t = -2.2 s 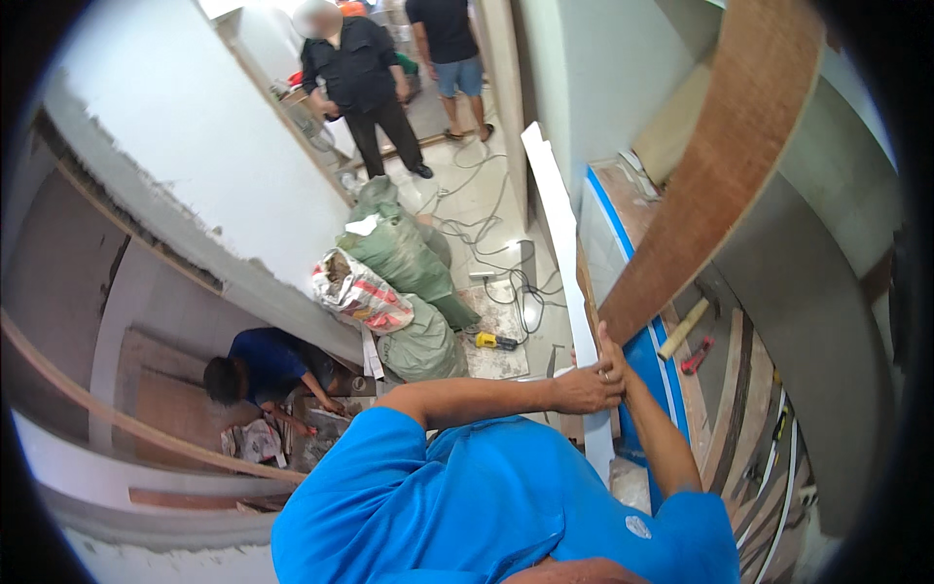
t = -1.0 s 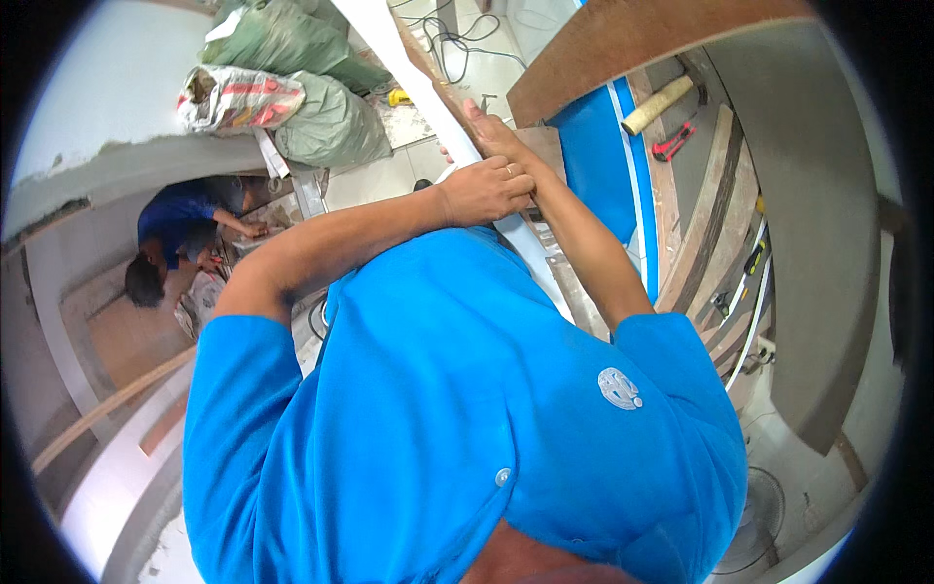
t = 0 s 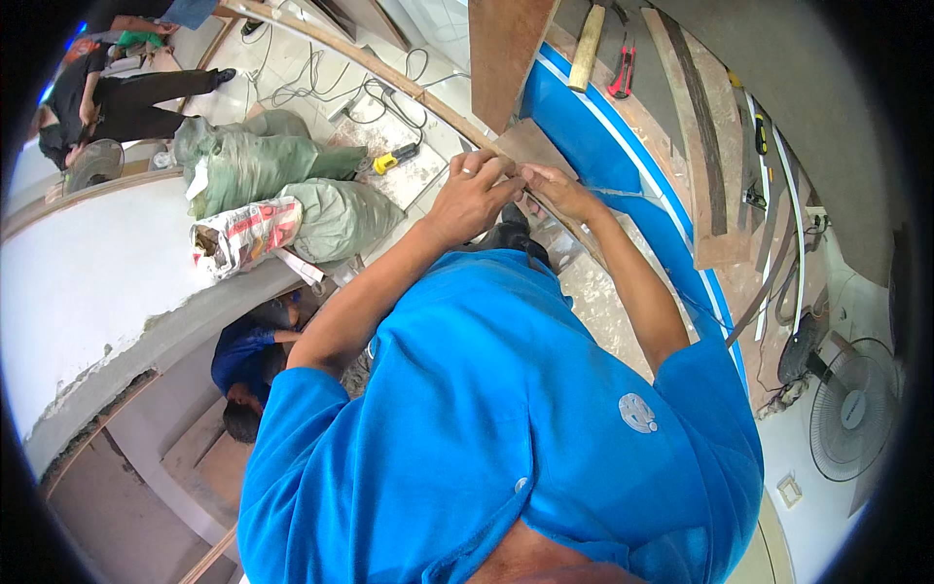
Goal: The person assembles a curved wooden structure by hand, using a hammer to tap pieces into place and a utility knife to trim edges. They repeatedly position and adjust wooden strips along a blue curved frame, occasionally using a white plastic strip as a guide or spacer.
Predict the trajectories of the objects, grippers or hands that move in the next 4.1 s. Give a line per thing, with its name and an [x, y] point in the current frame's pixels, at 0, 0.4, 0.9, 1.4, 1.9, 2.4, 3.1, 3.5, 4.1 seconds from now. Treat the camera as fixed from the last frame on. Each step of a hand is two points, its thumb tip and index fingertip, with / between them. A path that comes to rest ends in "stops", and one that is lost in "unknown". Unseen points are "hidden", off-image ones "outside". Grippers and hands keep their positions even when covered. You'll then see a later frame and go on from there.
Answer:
long wooden strip with white laminate face: [489, 146] [505, 150] [519, 185] [507, 200] [513, 180] [507, 166] [498, 183] [513, 200] [534, 170]
claw hammer with wooden handle: [588, 44] [588, 44] [588, 44] [588, 25] [604, 27] [373, 157] [381, 178] [307, 194] [428, 203]
left hand: [511, 196]/[522, 182] [428, 107]/[422, 108] [547, 116]/[534, 113] [589, 64]/[567, 43] [598, 76]/[589, 62] [411, 170]/[396, 169] [396, 211]/[391, 187] [289, 233]/[296, 198] [425, 236]/[422, 229]
right hand: [522, 174]/[507, 174] [528, 187]/[523, 178] [522, 215]/[528, 193] [512, 231]/[528, 206] [525, 223]/[541, 198] [516, 208]/[542, 186] [506, 213]/[521, 191] [552, 221]/[524, 232] [549, 177]/[537, 198]

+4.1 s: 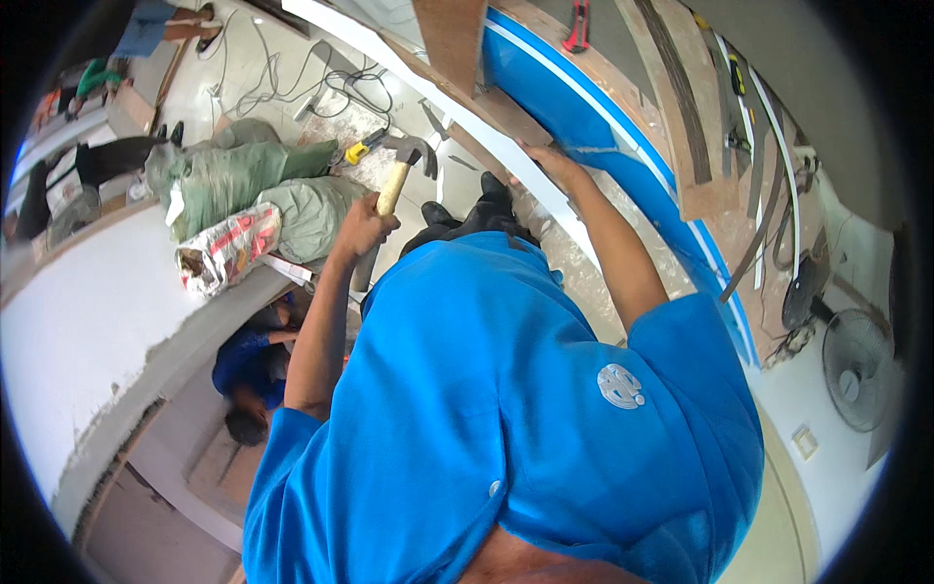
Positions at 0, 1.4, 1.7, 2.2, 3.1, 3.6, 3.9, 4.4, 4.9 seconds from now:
long wooden strip with white laminate face: [499, 139] [487, 142] [481, 161] [508, 200] [516, 202] [529, 205] [540, 213] [543, 214] [558, 235]
claw hammer with wooden handle: [391, 190] [405, 162] [455, 194] [447, 207] [470, 192] [489, 199] [505, 214] [505, 212] [637, 75]
left hand: [395, 223]/[391, 216] [420, 160]/[417, 169] [453, 153]/[462, 153] [454, 170]/[461, 150] [471, 170]/[474, 155] [486, 180]/[487, 169] [492, 177]/[497, 173] [481, 217]/[468, 215] [622, 77]/[607, 75]
right hand: [515, 143]/[506, 166] [506, 186]/[505, 140] [491, 199]/[495, 151] [525, 226]/[554, 190] [555, 243]/[561, 245] [571, 243]/[579, 266] [577, 251]/[580, 261] [573, 250]/[579, 255] [574, 269]/[580, 252]

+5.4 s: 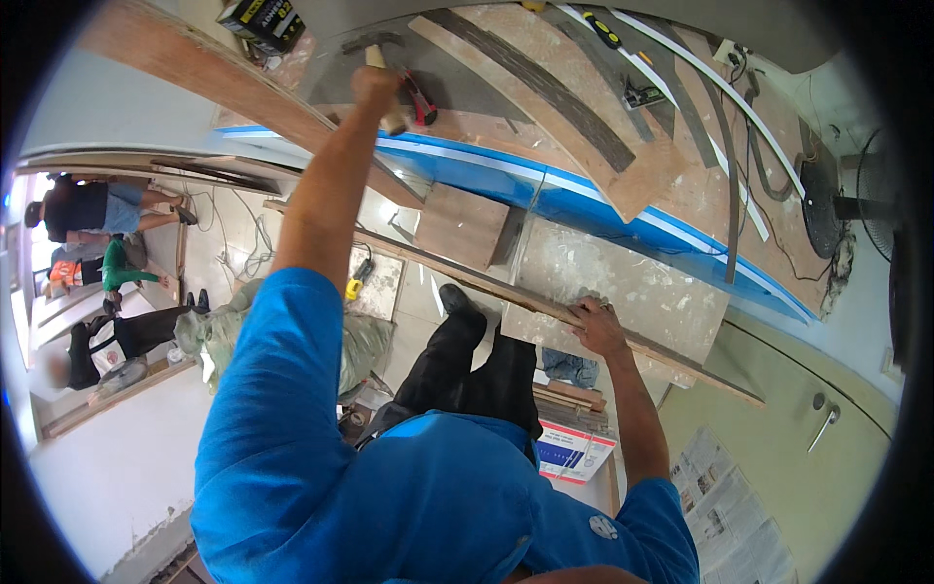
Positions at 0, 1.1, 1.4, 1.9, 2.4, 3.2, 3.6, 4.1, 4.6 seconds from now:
long wooden strip with white laminate face: [514, 295] [519, 298] [530, 297] [535, 299] [522, 293] [494, 278] [492, 276] [495, 273] [491, 269]
claw hammer with wooden handle: [379, 70] [367, 100] stops
red and black utility knife: [419, 101] [433, 256] [459, 300] [470, 297] [409, 268] [416, 269] [376, 252] [269, 238] [290, 245]
left hand: [392, 79]/[389, 80] [425, 261]/[430, 242] [450, 308]/[454, 289] [460, 303]/[459, 286] [402, 278]/[400, 261] [408, 273]/[405, 259] [376, 258]/[372, 243] [281, 247]/[275, 237] [318, 246]/[315, 250]
right hand: [574, 332]/[574, 309] [588, 336]/[587, 314] [586, 332]/[590, 312] [586, 331]/[589, 313] [588, 330]/[591, 312] [534, 305]/[538, 289] [537, 303]/[541, 290] [539, 304]/[545, 292] [545, 304]/[548, 289]

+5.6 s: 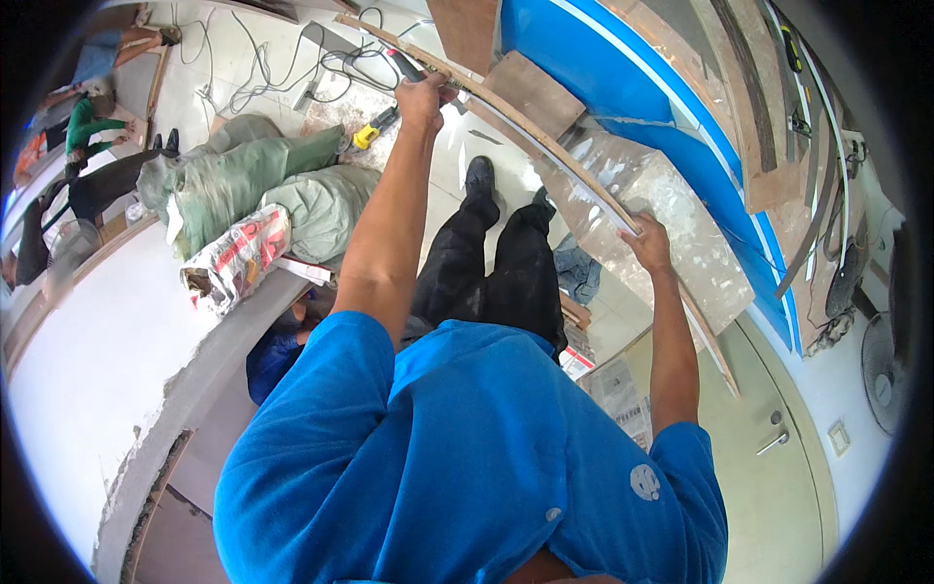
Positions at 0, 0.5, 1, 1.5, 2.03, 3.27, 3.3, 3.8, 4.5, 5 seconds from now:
long wooden strip with white laminate face: [569, 165] [555, 173] [526, 132] [511, 115] [504, 117] [519, 129] [518, 129] [521, 132] [529, 139] [507, 184]
red and black utility knife: [407, 69] [408, 79] [424, 72] [391, 85] [364, 72] [377, 62] [373, 62] [389, 66] [458, 128] outside
left hand: [448, 73]/[436, 72] [442, 88]/[434, 90] [452, 84]/[444, 82] [417, 80]/[420, 92] [372, 72]/[359, 72] [384, 68]/[368, 65] [383, 69]/[366, 67] [403, 72]/[385, 70] [472, 137]/[453, 125] [620, 10]/outside
right hand: [620, 235]/[626, 222] [612, 247]/[622, 234] [553, 189]/[568, 139] [544, 165]/[551, 127] [533, 168]/[545, 128] [523, 181]/[543, 126] [523, 181]/[543, 126] [526, 180]/[541, 127] [524, 179]/[538, 126] [499, 205]/[497, 171]

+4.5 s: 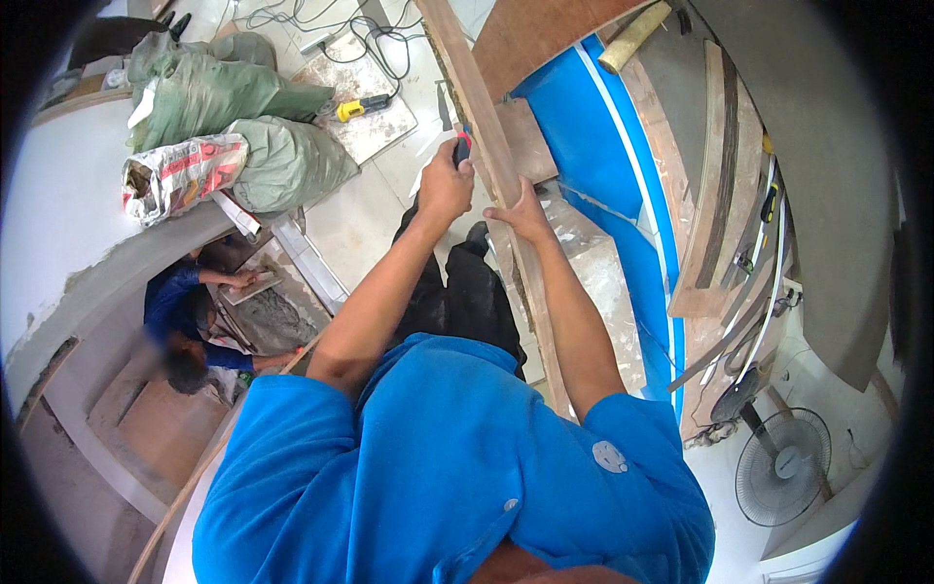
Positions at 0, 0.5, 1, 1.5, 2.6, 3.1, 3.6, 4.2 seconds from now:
long wooden strip with white laminate face: [505, 182] [470, 214] [446, 158] [503, 213] [528, 368] [498, 309] [541, 368] [518, 375]
red and black utility knife: [461, 147] [677, 104] [696, 131] stops
left hand: [466, 160]/[453, 141] [648, 120]/[668, 92] [669, 229]/[691, 204] unknown
right hand: [485, 215]/[518, 175] [455, 229]/[465, 198] [452, 233]/[457, 209] [500, 298]/[494, 252] [526, 175]/[629, 147] [494, 364]/[559, 328] [636, 286]/[645, 208] [523, 401]/[446, 231]

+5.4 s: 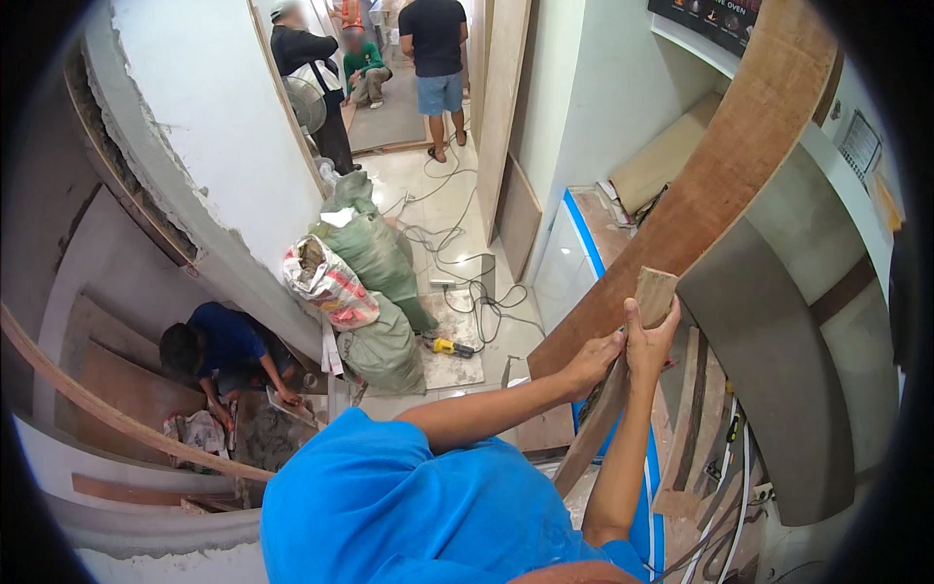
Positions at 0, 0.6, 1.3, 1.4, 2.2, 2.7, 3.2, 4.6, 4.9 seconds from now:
long wooden strip with white laminate face: [610, 401] [600, 391] [601, 386] [606, 391] [605, 390] [612, 413] [608, 420] [650, 408] [615, 402]
left hand: [619, 331]/[635, 342] [604, 328]/[620, 338] [562, 334]/[564, 342] [581, 337]/[581, 351] [596, 413]/[604, 387] [596, 406]/[600, 385] [607, 400]/[598, 408] [518, 371]/[520, 372] [576, 446]/[589, 425]
right hand: [623, 301]/[671, 293] [614, 303]/[643, 297] [623, 292]/[619, 283] [626, 298]/[620, 290] [615, 327]/[615, 300] [638, 316]/[622, 300] [639, 337]/[620, 321] [674, 346]/[647, 316] [655, 356]/[630, 321]

